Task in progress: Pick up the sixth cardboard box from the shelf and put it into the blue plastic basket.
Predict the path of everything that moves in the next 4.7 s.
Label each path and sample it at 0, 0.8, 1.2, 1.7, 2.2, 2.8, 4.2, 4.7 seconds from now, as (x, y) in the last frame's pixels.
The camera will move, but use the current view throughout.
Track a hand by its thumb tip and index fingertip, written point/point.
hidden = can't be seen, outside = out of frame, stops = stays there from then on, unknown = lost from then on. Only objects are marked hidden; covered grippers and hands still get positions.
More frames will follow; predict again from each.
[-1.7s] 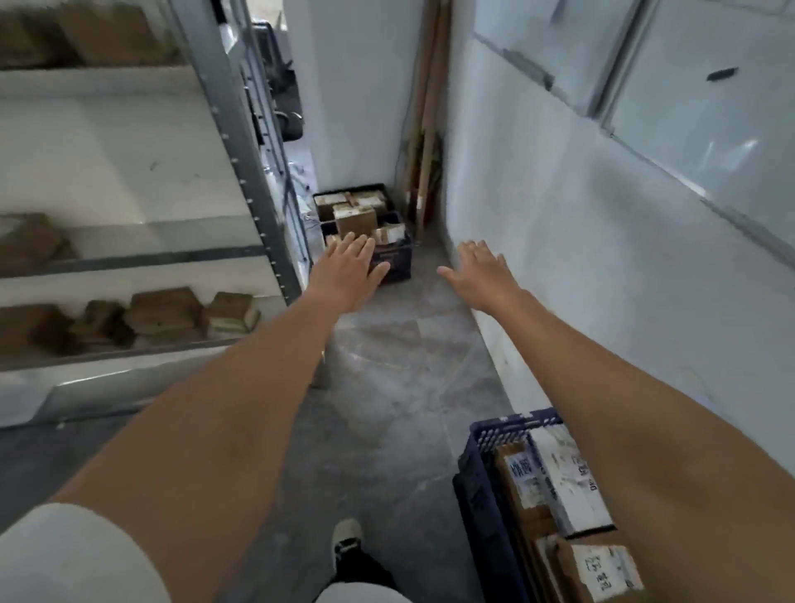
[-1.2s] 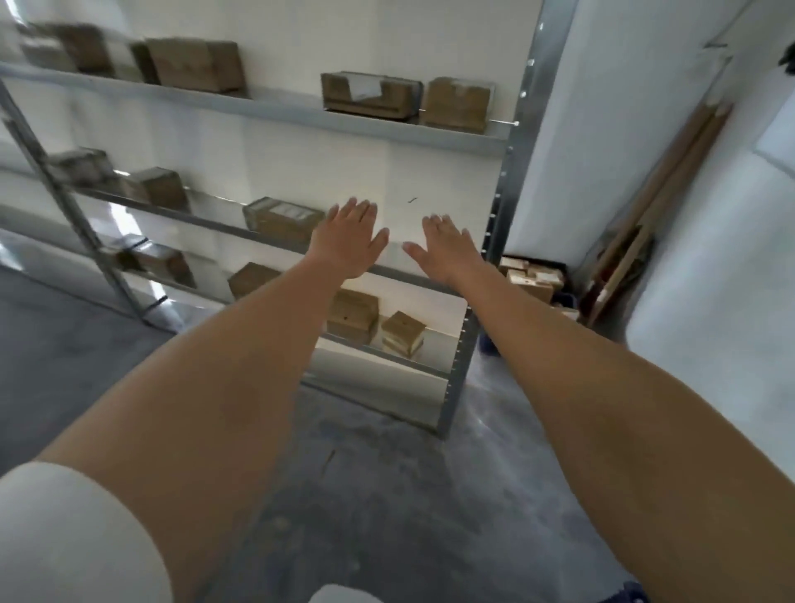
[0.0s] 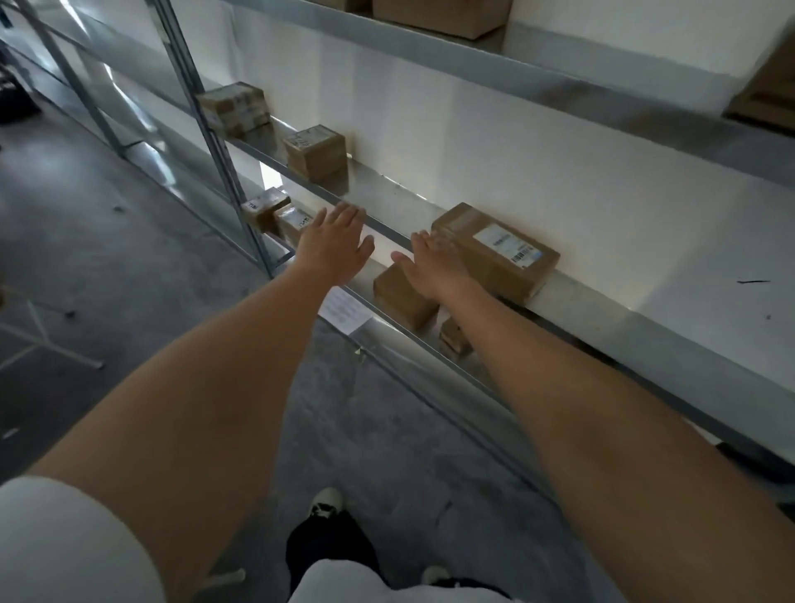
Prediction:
large brown cardboard box with white shipping label: (404, 296) (404, 296) (404, 296) (404, 296) (408, 293) (405, 293) (391, 288) (388, 287)
left hand: (372, 235)/(361, 204) (362, 241)/(364, 228) (356, 252)/(361, 244) (360, 292)/(361, 289) (372, 276)/(376, 284) (368, 263)/(378, 263) (359, 278)/(364, 270) (414, 297)/(420, 297)
right hand: (396, 252)/(416, 231) (377, 254)/(393, 249) (366, 266)/(384, 268) (377, 303)/(395, 305) (412, 291)/(424, 308) (428, 286)/(426, 295) (393, 296)/(397, 297) (444, 321)/(475, 330)

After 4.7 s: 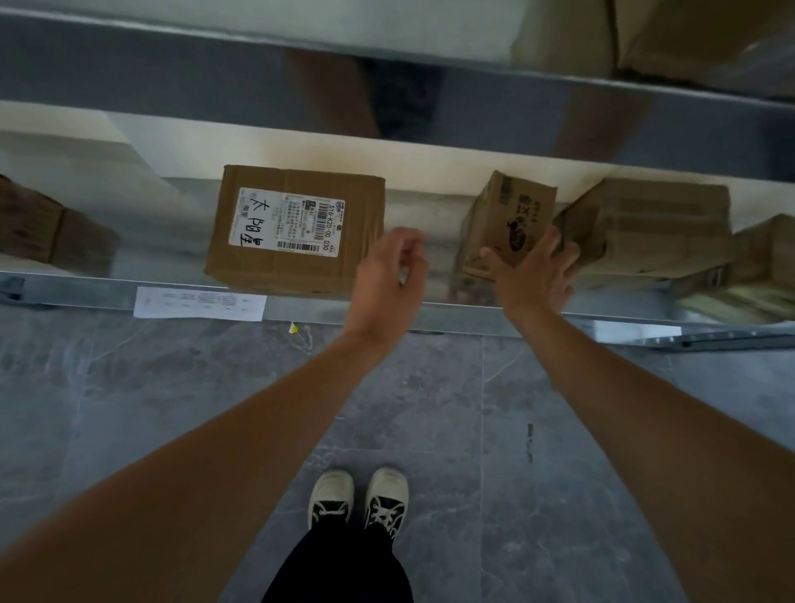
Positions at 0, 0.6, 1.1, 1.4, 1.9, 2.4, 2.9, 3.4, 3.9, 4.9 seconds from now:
small narrow printed cardboard box: (507, 228) (496, 241) (471, 268) (477, 282) (482, 301) (474, 266) (461, 268) (456, 275) stops
medium cardboard box with two labels, marked 7786: (651, 229) (651, 229) (651, 229) (651, 229) (651, 229) (651, 229) (651, 229) (649, 234) (698, 257) (698, 275)
left hand: (415, 250)/(426, 238) (420, 273)/(439, 288) (432, 278)/(444, 256) (431, 280)/(451, 259) (450, 304)/(458, 275) (477, 272)/(484, 258) (514, 274)/(503, 236) (611, 267)/(572, 244) (657, 263)/(630, 235) (668, 262)/(657, 259)
right hand: (482, 248)/(552, 229) (526, 262)/(509, 264) (516, 276)/(516, 266) (478, 317)/(524, 281) (511, 309)/(527, 297) (507, 271)/(488, 274) (594, 299)/(586, 297) (746, 259)/(743, 254) outside/(782, 257) outside/(777, 272)

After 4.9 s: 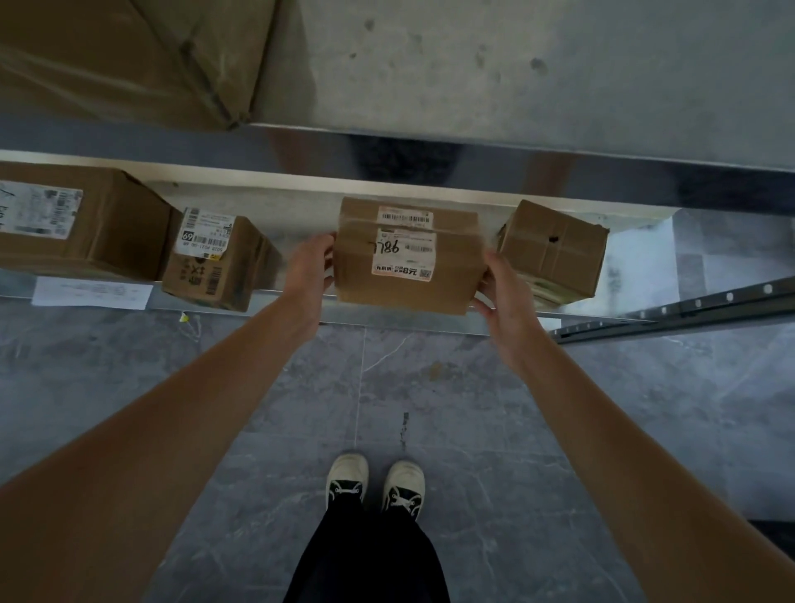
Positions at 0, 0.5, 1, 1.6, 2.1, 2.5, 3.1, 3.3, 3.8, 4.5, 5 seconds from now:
medium cardboard box with two labels, marked 7786: (407, 256) (369, 240) (370, 239) (370, 239) (370, 239) (370, 239) (370, 239) (370, 239) hidden hidden hidden
small cardboard box with pink handwritten note: (554, 252) (554, 252) (544, 255) (544, 286) (530, 324) (712, 339) outside outside outside outside outside
left hand: (333, 241)/(345, 239) (343, 233)/(322, 202) (519, 241)/(518, 253) (504, 243)/(535, 250) (499, 281)/(537, 307) outside unknown
right hand: (480, 251)/(468, 253) (470, 241)/(473, 244) (607, 260)/(585, 268) (664, 281)/(607, 289) (658, 319)/(594, 326) outside unknown

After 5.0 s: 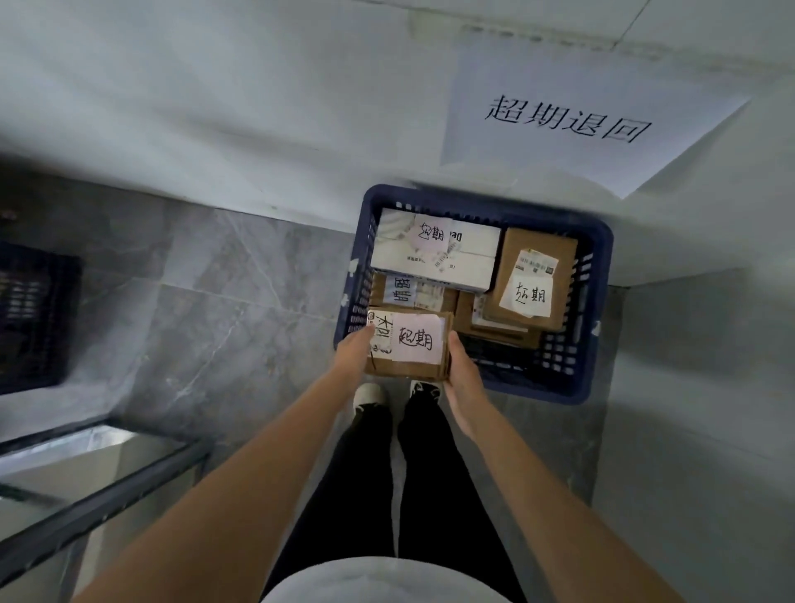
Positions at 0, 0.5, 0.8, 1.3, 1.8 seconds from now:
small cardboard box with pink handwritten note: (407, 343) (407, 297) (402, 297) stops
left hand: (374, 329)/(384, 337) (382, 281)/(382, 290) (383, 282)/(383, 291) (386, 287)/(377, 290) (401, 293)/(382, 280)
right hand: (447, 334)/(425, 342) (437, 293)/(424, 301) (432, 287)/(424, 301) (427, 286)/(417, 301) (427, 282)/(424, 289)

